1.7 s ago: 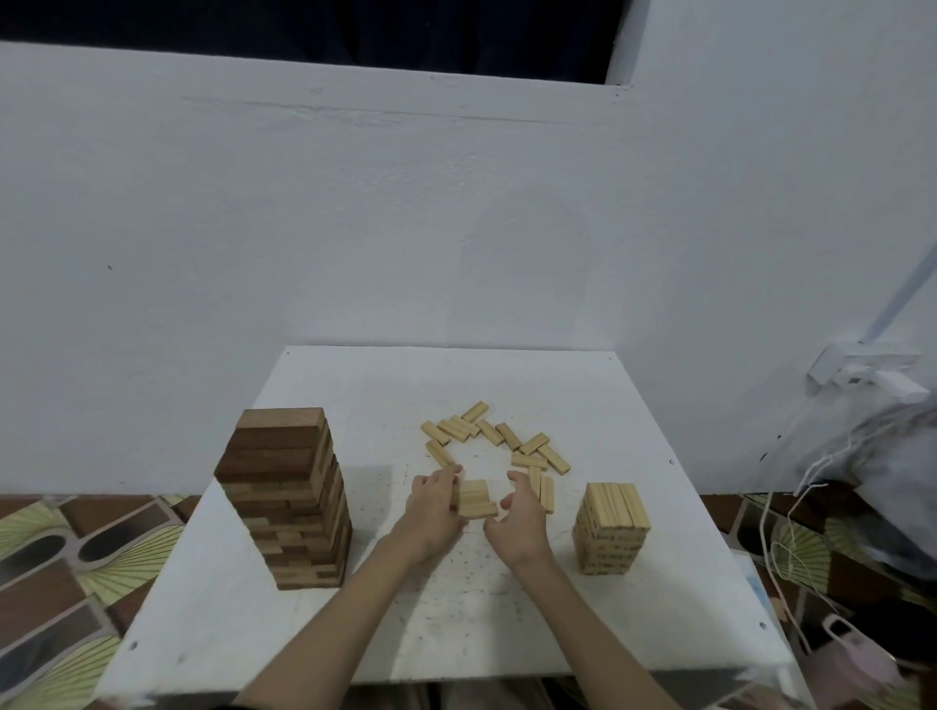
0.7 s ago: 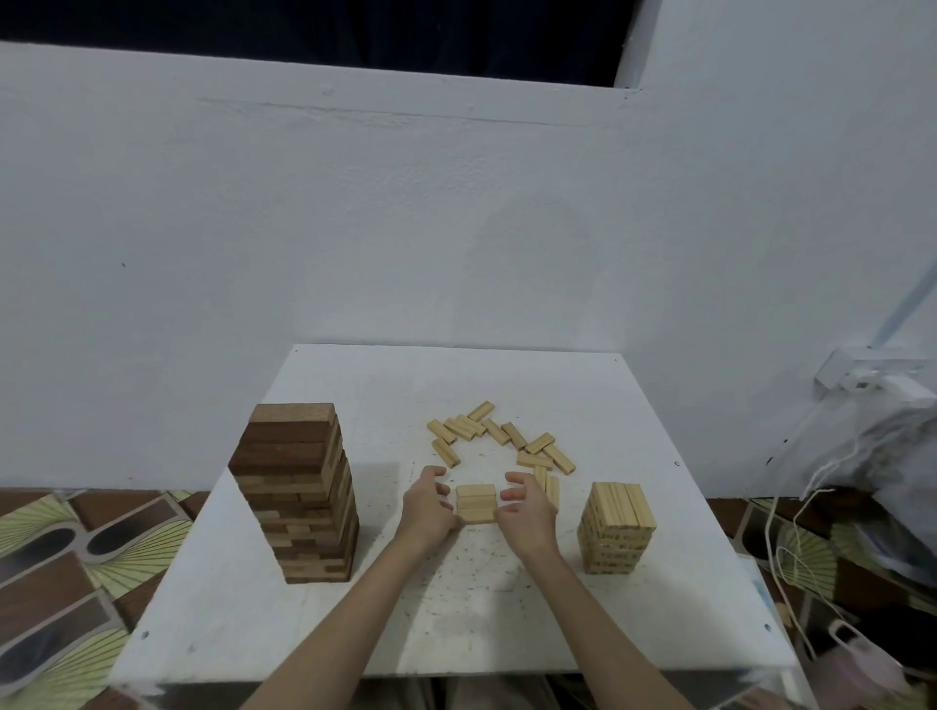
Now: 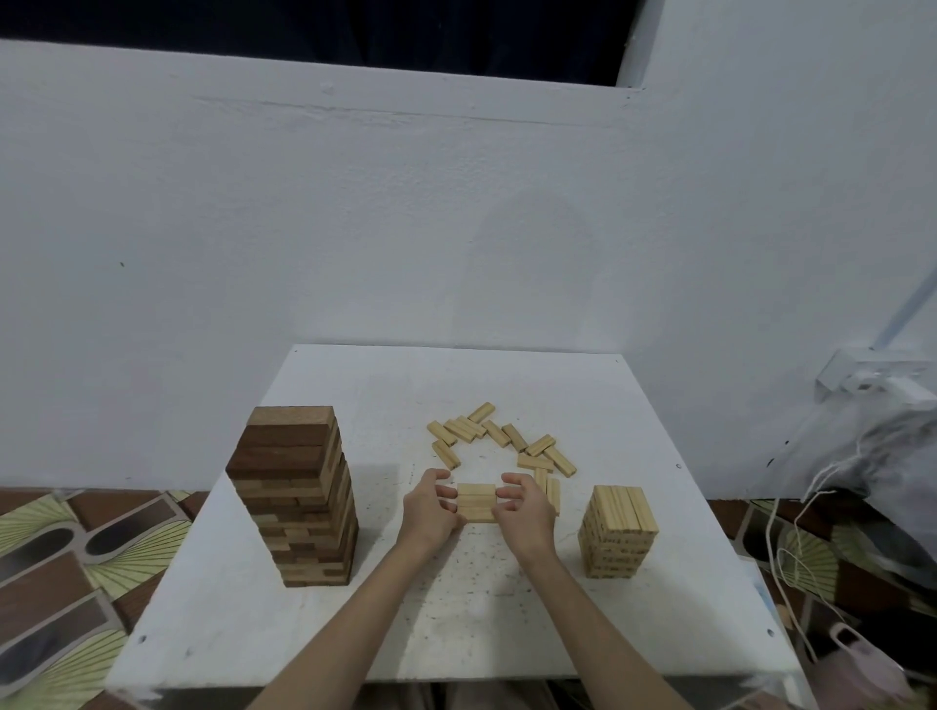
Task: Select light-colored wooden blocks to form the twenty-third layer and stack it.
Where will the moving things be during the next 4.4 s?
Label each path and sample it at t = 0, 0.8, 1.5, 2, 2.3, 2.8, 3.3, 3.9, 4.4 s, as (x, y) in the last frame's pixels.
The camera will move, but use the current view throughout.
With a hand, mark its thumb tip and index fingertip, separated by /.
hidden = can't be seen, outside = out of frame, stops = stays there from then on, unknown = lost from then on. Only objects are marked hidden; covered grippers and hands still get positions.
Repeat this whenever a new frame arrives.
row of three light wooden blocks: (476, 502) (476, 501) (477, 494) (518, 431) (593, 449) (623, 493) (623, 503) stops
left hand: (460, 518)/(447, 476) (456, 517)/(441, 476) (463, 508)/(438, 468) (508, 446)/(472, 404) (580, 468)/(547, 428) (624, 512)/(582, 467) (617, 523)/(581, 476) (623, 520)/(583, 474) (608, 479)/(623, 458)
right hand: (504, 511)/(502, 480) (501, 510)/(504, 480) (500, 503)/(504, 475) (545, 441)/(552, 409) (619, 461)/(628, 425) (651, 507)/(658, 473) (653, 519)/(657, 483) (653, 515)/(658, 479) (717, 484)/(653, 468)

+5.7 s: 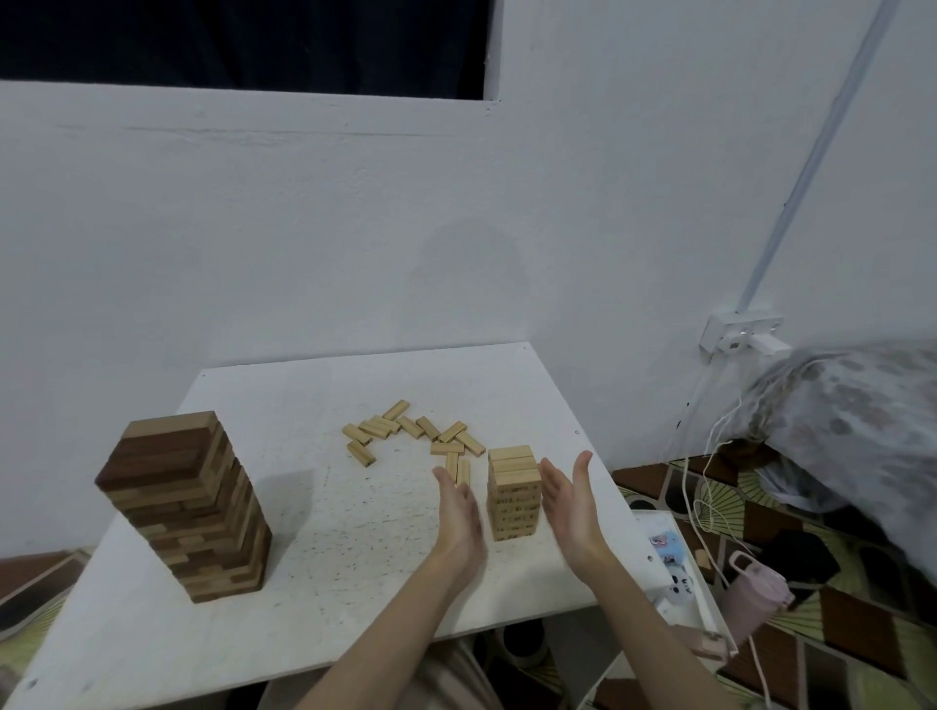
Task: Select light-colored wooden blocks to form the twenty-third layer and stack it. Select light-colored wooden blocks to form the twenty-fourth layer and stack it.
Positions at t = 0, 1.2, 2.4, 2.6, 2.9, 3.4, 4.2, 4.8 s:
row of three light wooden blocks: (363, 439) hidden (361, 440) (362, 446) (374, 466) (375, 490) stops
left hand: (441, 463)/(468, 477) (380, 410)/(376, 393) (365, 453)/(367, 435) (372, 457)/(367, 440) (373, 477)/(373, 466) (381, 513)/(370, 467) (368, 516)/(361, 457) (381, 514)/(366, 456)
right hand: (578, 444)/(537, 458) (493, 372)/(485, 371) (389, 456)/(374, 416) (393, 461)/(380, 421) (395, 463)/(396, 452) (399, 482)/(405, 461) (383, 509)/(386, 458) (376, 508)/(377, 466)

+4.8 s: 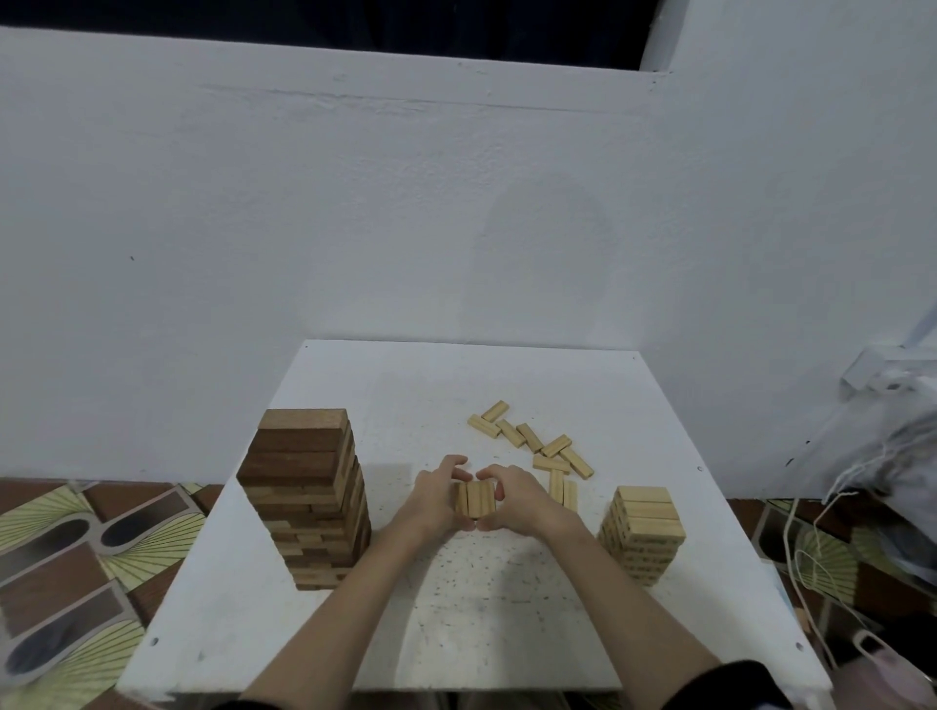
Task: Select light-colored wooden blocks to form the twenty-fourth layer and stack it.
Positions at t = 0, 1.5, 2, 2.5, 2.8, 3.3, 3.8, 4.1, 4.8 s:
row of three light wooden blocks: (474, 499) (530, 446) (646, 487) (652, 507) stops
left hand: (480, 526)/(466, 459) (539, 473)/(505, 391) (664, 516)/(612, 421) (678, 534)/(625, 440) (676, 535)/(625, 441) (659, 456)/(597, 426) (613, 423)/(616, 483) (623, 422)/(620, 486) (669, 559)/(638, 439)
right hand: (477, 521)/(477, 472) (535, 476)/(526, 421) (650, 516)/(635, 460) (661, 536)/(646, 480) (659, 537)/(643, 482) (666, 499)/(663, 439) (693, 409)/(679, 446) (690, 411)/(673, 446) (670, 555)/(646, 435)

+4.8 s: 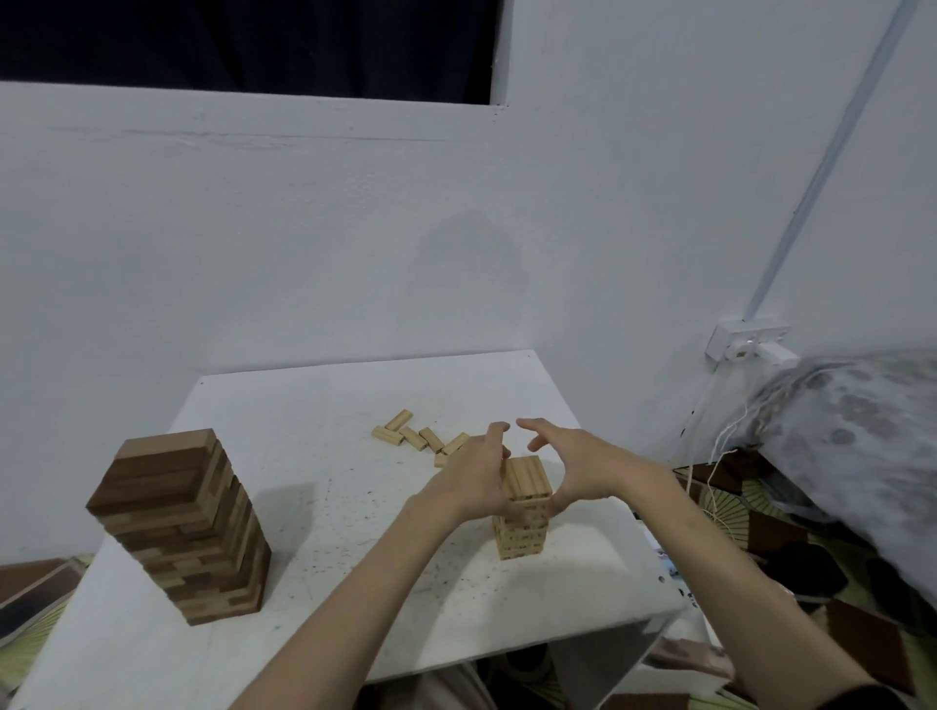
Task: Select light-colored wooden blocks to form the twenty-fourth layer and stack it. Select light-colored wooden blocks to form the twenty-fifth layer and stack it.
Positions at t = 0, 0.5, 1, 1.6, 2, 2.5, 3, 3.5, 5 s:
row of three light wooden blocks: (457, 479) (457, 479) (457, 479) (457, 479) (457, 479) (457, 479) (438, 484) (421, 488) (406, 530)
light wooden block: (387, 435) (387, 435) (387, 435) (387, 435) (387, 435) (387, 435) (381, 435) (342, 472) (312, 525)
light wooden block: (398, 420) (398, 420) (398, 420) (398, 420) (398, 420) (398, 420) (395, 419) (359, 448) (323, 498)
light wooden block: (413, 438) (413, 438) (413, 438) (413, 438) (413, 438) (413, 438) (410, 439) (364, 472) hidden
light wooden block: (432, 439) (432, 439) (432, 439) (432, 439) (432, 439) (432, 439) (432, 439) (381, 459) (354, 498)
light wooden block: (455, 442) (455, 442) (455, 442) (455, 442) (455, 442) (455, 442) (454, 436) (410, 456) (388, 487)
light wooden block: hidden hidden hidden (474, 455) (474, 455) (474, 455) (477, 451) (437, 469) (413, 494)
left hand: (534, 520)/(507, 422) (532, 509)/(510, 419) (536, 507)/(510, 416) (468, 426)/(446, 399) (371, 461)/(372, 446) (416, 478)/(440, 451) (437, 441)/(429, 414) (380, 469)/(382, 451) (377, 510)/(389, 502)
right hand: (539, 517)/(516, 417) (527, 509)/(505, 421) (526, 509)/(509, 421) (498, 438)/(498, 392) (418, 444)/(413, 425) (445, 501)/(458, 459) (438, 455)/(457, 431) (398, 488)/(396, 479) (408, 541)/(418, 511)

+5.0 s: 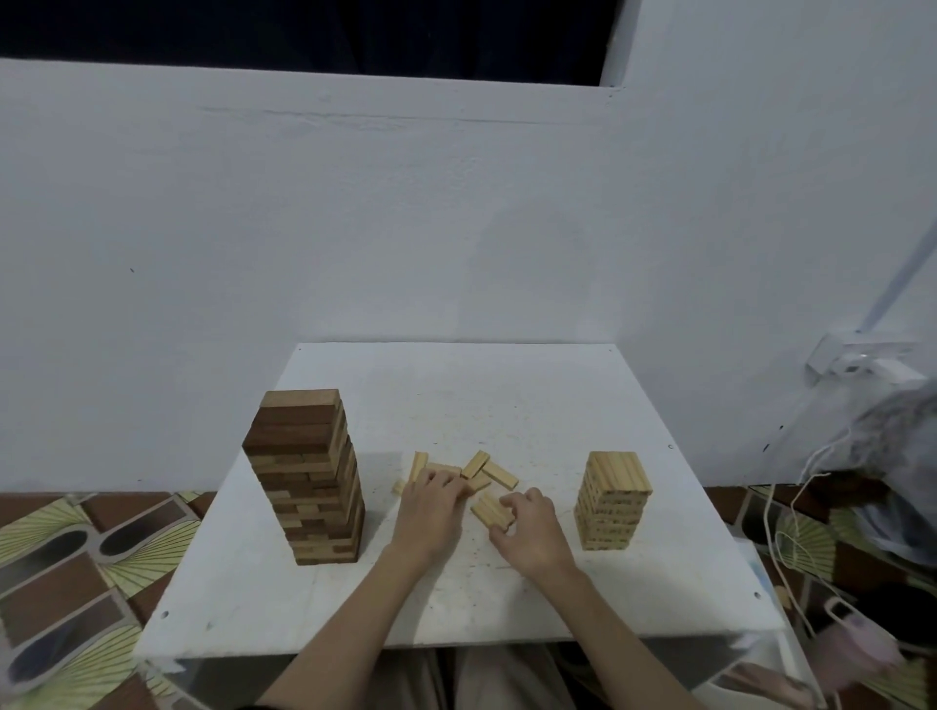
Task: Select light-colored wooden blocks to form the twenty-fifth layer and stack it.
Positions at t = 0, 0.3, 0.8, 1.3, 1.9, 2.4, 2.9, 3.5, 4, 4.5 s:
row of three light wooden blocks: (489, 508) (482, 517) (483, 511) (480, 510) (479, 507) (481, 506) (482, 506) (480, 505) (480, 482) (503, 423)
left hand: (464, 484)/(474, 478) (461, 501)/(476, 490) (479, 534)/(474, 471) (468, 527)/(462, 490) (467, 528)/(456, 491) (470, 522)/(456, 486) (470, 522)/(455, 488) (471, 522)/(452, 491) (468, 495)/(450, 465) (491, 438)/(466, 401)
right hand: (491, 519)/(500, 491) (496, 528)/(481, 498) (499, 526)/(503, 473) (496, 526)/(504, 472) (509, 518)/(506, 477) (509, 517)/(508, 479) (507, 515)/(507, 480) (505, 516)/(506, 485) (507, 494)/(511, 461) (529, 428)/(537, 394)

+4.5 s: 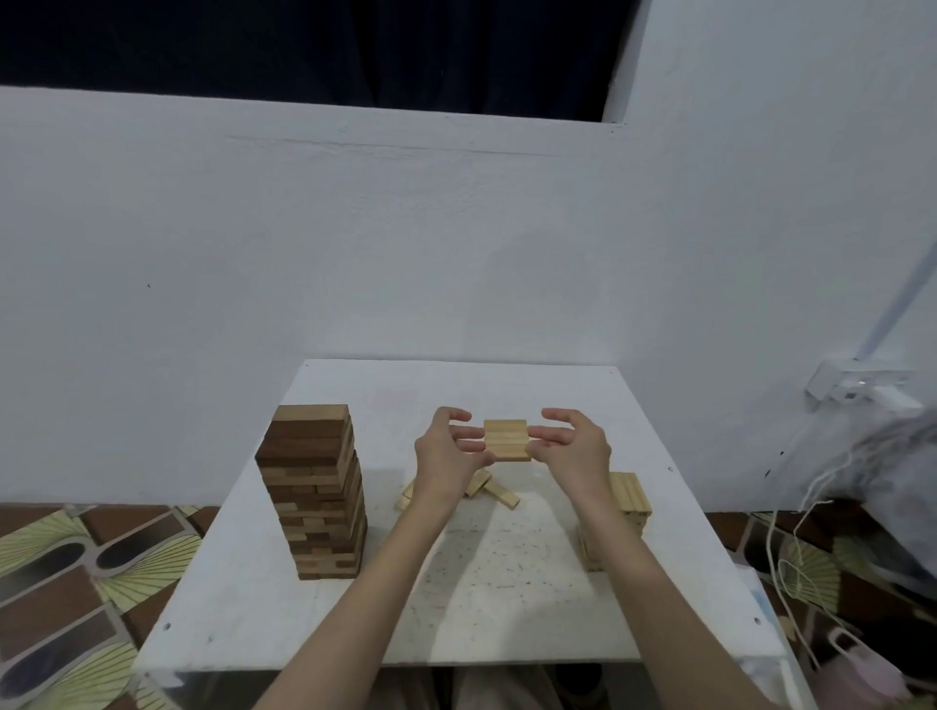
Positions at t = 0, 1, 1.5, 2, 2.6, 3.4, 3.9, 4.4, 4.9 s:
row of three light wooden blocks: (507, 441) (625, 482) stops
left hand: (494, 455)/(470, 419) (618, 501)/(584, 456) (616, 504)/(580, 459) (563, 442)/(573, 446) (580, 461)/(599, 461) (580, 460)/(588, 459) (600, 453)/(611, 440) (622, 533)/(609, 418) (616, 526)/(600, 415)
right hand: (531, 446)/(540, 414) (653, 499)/(656, 463) (649, 502)/(653, 465) (676, 450)/(657, 448) (702, 479)/(632, 463) (691, 482)/(629, 461) (688, 471)/(648, 453) (637, 529)/(616, 416) (633, 524)/(614, 415)

